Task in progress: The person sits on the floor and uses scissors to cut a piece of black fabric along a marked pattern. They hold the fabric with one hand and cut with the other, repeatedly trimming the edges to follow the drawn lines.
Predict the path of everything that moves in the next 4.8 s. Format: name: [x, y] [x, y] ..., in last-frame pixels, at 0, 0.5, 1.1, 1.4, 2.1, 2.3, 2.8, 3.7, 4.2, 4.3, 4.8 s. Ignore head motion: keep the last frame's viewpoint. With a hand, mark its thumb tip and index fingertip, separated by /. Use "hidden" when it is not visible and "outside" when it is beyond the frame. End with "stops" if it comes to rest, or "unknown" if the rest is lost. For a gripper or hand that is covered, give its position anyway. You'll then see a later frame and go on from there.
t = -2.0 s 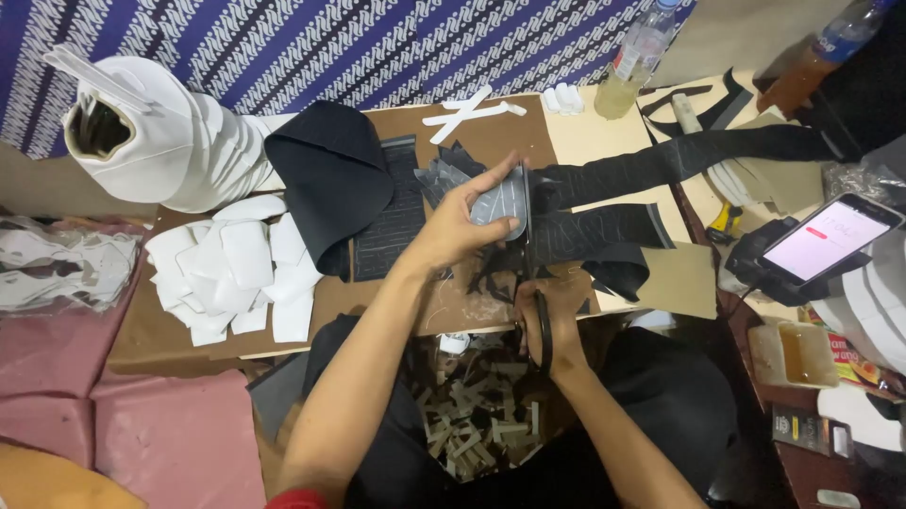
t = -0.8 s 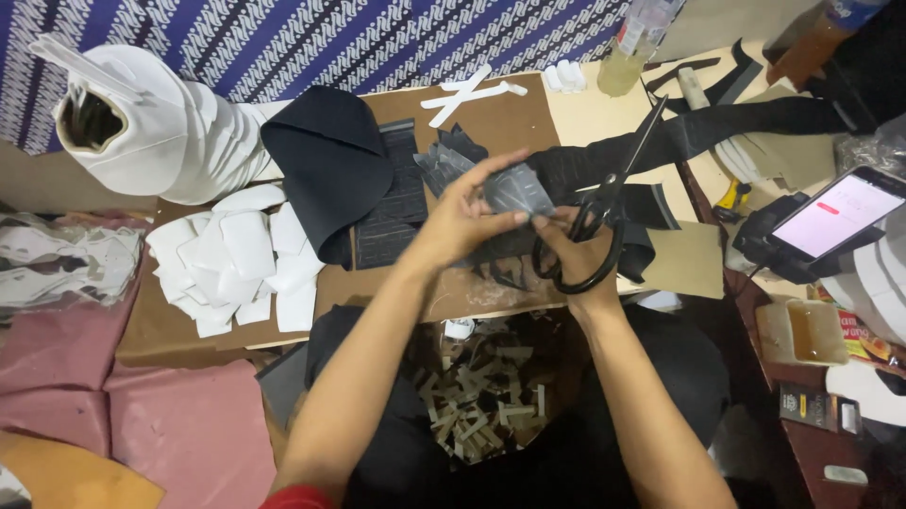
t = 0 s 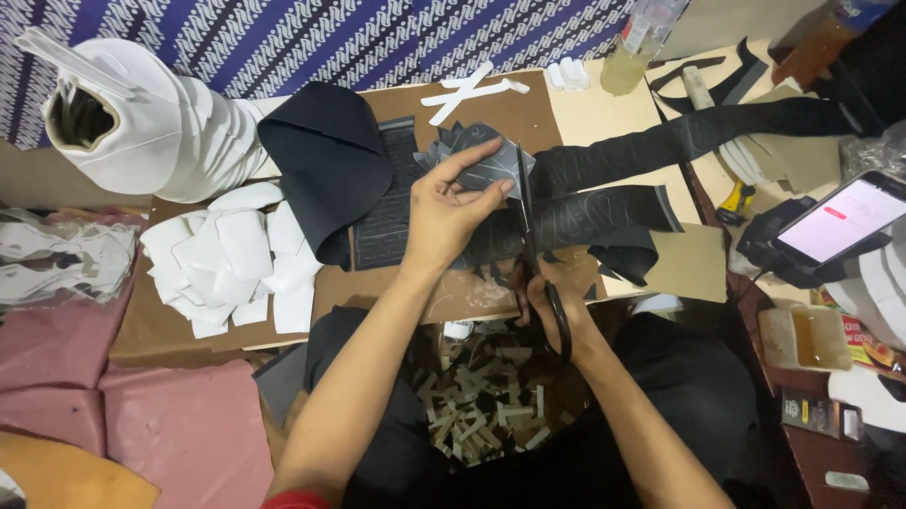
small marked black fabric piece: [498, 170] [500, 170] [499, 168] [509, 176] [506, 179] [498, 178] [501, 192] [525, 217] [518, 219] stops
left hand: [512, 189]/[497, 148] [517, 188]/[499, 146] [510, 193]/[496, 138] [517, 208]/[507, 148] [518, 208]/[505, 136] [512, 203]/[488, 120] [504, 194]/[495, 147] [525, 191]/[528, 207] [521, 191]/[525, 204] [519, 190]/[523, 203] [504, 188]/[515, 204]
right hand: [534, 276]/[510, 287] [537, 277]/[514, 296] [540, 274]/[525, 315] [543, 274]/[516, 299] [546, 271]/[525, 314] [541, 271]/[526, 315] [543, 276]/[519, 307] [548, 271]/[524, 303] [549, 272]/[529, 311] [549, 273]/[528, 311] [543, 266]/[535, 310]

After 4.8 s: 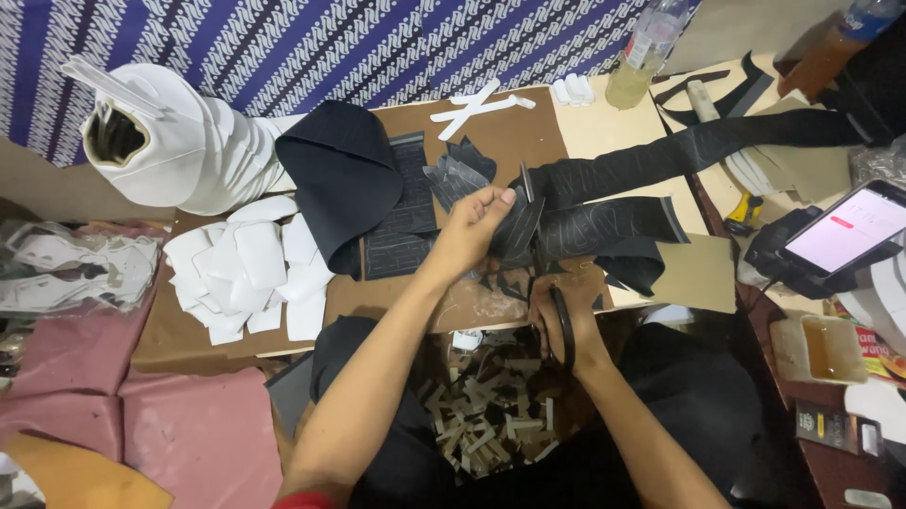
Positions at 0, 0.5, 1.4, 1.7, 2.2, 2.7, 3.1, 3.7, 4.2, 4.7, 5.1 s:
large black scissors: [544, 263] [576, 257] [593, 253] [655, 248] [649, 231] [544, 271] [526, 256] [533, 256] [533, 256] [530, 256] [547, 247]
small marked black fabric piece: [517, 222] [464, 174] hidden hidden hidden hidden hidden hidden hidden hidden hidden
marked black fabric strip: [586, 228] [586, 228] [536, 227] [556, 243] [563, 250] [477, 152] [477, 150] [484, 151] [485, 151] [481, 151] [499, 167]
left hand: [509, 194]/[520, 211] [475, 192]/[459, 187] [495, 214]/[497, 214] [529, 253]/[535, 221] [534, 257]/[548, 237] [485, 161]/[464, 126] [501, 179]/[488, 148] [510, 183]/[496, 148] [510, 184]/[496, 151] [507, 184]/[495, 150] [528, 198]/[517, 163]
right hand: [546, 271]/[539, 314] [588, 244]/[559, 301] [572, 247]/[564, 287] [581, 246]/[604, 257] [618, 239]/[604, 252] [530, 282]/[534, 292] [516, 267]/[503, 299] [527, 273]/[516, 301] [529, 267]/[519, 315] [519, 267]/[518, 315] [541, 256]/[526, 289]

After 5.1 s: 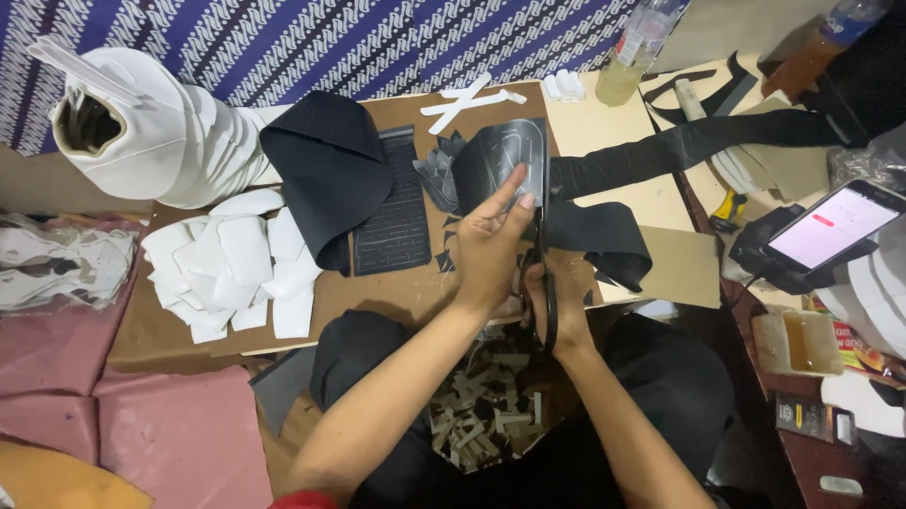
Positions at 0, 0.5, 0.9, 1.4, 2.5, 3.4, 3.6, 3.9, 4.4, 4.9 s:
large black scissors: [544, 246] [545, 243] [563, 235] [573, 233] [571, 233] [571, 240] [563, 246] [565, 243] [562, 252] [563, 251]
marked black fabric strip: [501, 165] [504, 166] [518, 175] [530, 178] [529, 181] [530, 177] [522, 177] stops
left hand: [525, 196]/[514, 161] [527, 195]/[510, 156] [540, 217]/[527, 172] [551, 222]/[540, 175] [545, 214]/[521, 166] [529, 203]/[508, 151] [538, 194]/[514, 150] [543, 201]/[520, 154] [531, 198]/[512, 142] [548, 203]/[523, 147]
right hand: [538, 255]/[522, 288] [541, 253]/[527, 295] [560, 260]/[544, 281] [563, 260]/[546, 268] [582, 251]/[530, 277] [579, 265]/[540, 300] [566, 266]/[532, 302] [563, 260]/[543, 286] [564, 267]/[542, 295] [565, 268]/[530, 290]

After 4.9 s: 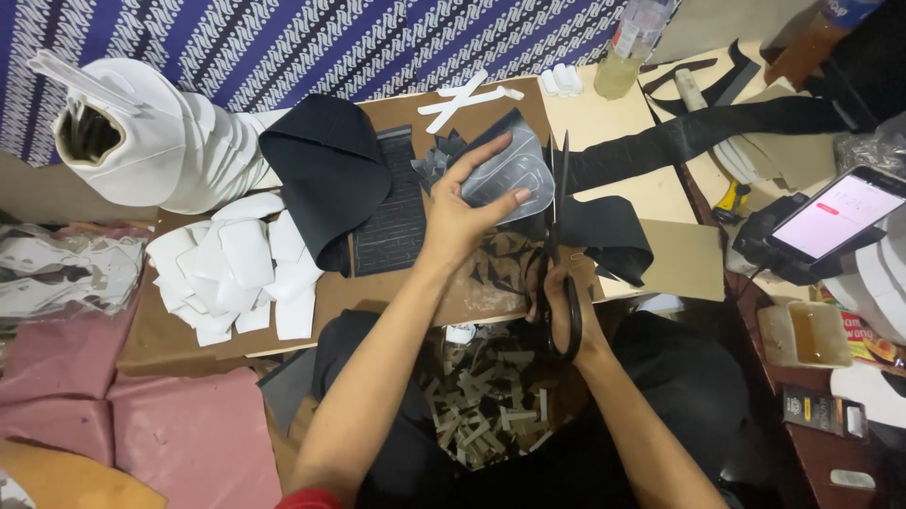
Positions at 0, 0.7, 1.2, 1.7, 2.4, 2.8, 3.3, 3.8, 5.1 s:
large black scissors: [556, 247] [551, 255] [550, 256] [550, 264] [551, 264] [551, 258] [546, 265] [545, 256] [538, 266]
marked black fabric strip: [514, 170] [513, 164] [511, 168] [510, 169] [520, 173] [526, 169] [522, 174] [525, 165] [533, 178]
left hand: [539, 199]/[513, 144] [523, 200]/[510, 135] [523, 205]/[513, 137] [516, 209]/[513, 135] [517, 217]/[521, 131] [538, 213]/[527, 138] [520, 219]/[523, 141] [540, 187]/[512, 139] [517, 207]/[507, 133]
right hand: [558, 264]/[525, 286] [558, 273]/[535, 301] [558, 274]/[530, 305] [557, 280]/[536, 317] [556, 281]/[538, 319] [553, 280]/[525, 301] [550, 279]/[528, 312] [542, 267]/[518, 298] [544, 275]/[528, 312]

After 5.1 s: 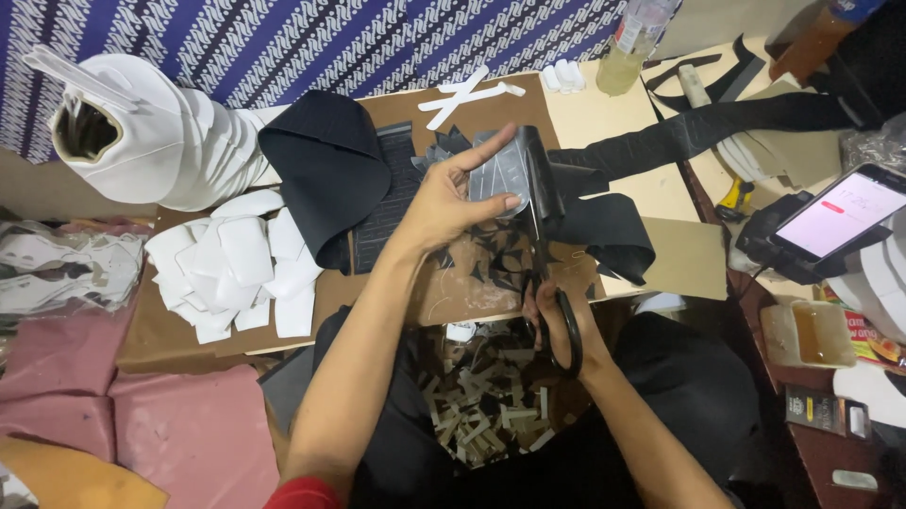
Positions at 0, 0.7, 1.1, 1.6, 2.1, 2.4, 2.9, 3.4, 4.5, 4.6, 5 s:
large black scissors: [541, 266] [542, 268] [540, 266] [554, 251] [554, 238] [588, 189] [582, 186] [525, 251] [530, 252] [530, 253] [534, 246]
marked black fabric strip: [535, 177] [545, 190] [546, 192] [562, 187] [554, 203] stops
small marked black fabric piece: [498, 180] [501, 187] [502, 187] [521, 177] [507, 180] [504, 206] [489, 159] [480, 159] [494, 165] [496, 166] [503, 169]
left hand: [519, 206]/[510, 132] [525, 220]/[521, 141] [522, 222]/[520, 144] [537, 208]/[539, 132] [534, 161]/[537, 137] [516, 231]/[526, 149] [492, 183]/[482, 159] [498, 188]/[482, 159] [505, 190]/[486, 152] [505, 191]/[488, 149] [514, 203]/[499, 153]
right hand: [547, 274]/[531, 312] [537, 280]/[527, 314] [540, 279]/[530, 317] [544, 253]/[541, 301] [547, 244]/[537, 298] [535, 221]/[542, 221] [548, 190]/[529, 218] [525, 268]/[506, 296] [535, 267]/[525, 305] [536, 266]/[524, 307] [541, 261]/[517, 293]

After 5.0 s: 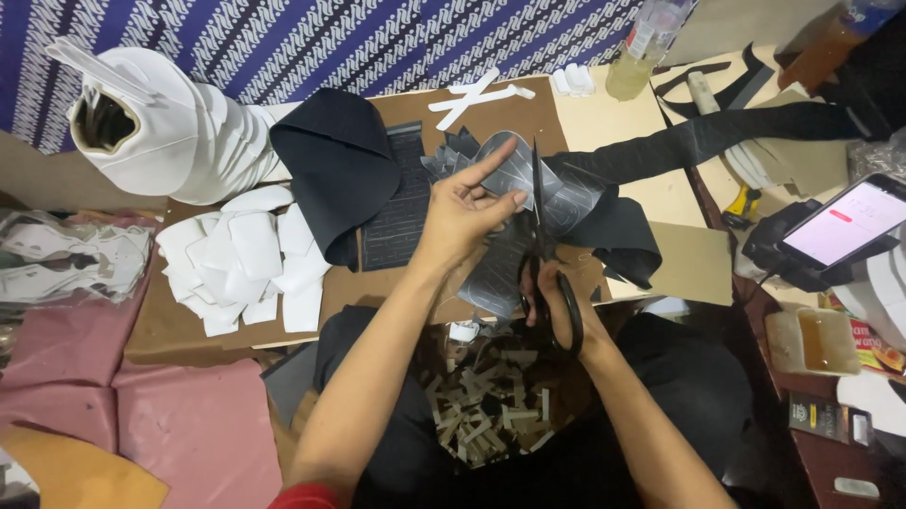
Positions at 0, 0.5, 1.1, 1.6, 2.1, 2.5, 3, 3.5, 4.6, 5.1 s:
small marked black fabric piece: [512, 170] [511, 174] [512, 177] [522, 192] [514, 208] [534, 210] [535, 215] [532, 215] [514, 215] [511, 202]
left hand: [523, 204]/[509, 154] [516, 208]/[506, 153] [513, 212]/[509, 135] [519, 208]/[511, 162] [520, 196]/[521, 207] [527, 191]/[534, 204] [527, 192]/[529, 209] [527, 189]/[528, 206] [518, 188]/[523, 207] [504, 173]/[522, 191]
right hand: [550, 263]/[524, 294] [551, 260]/[529, 302] [545, 267]/[528, 303] [567, 257]/[539, 299] [557, 255]/[541, 301] [559, 265]/[528, 301] [555, 267]/[524, 305] [551, 272]/[527, 303] [551, 269]/[538, 314] [549, 269]/[540, 302]

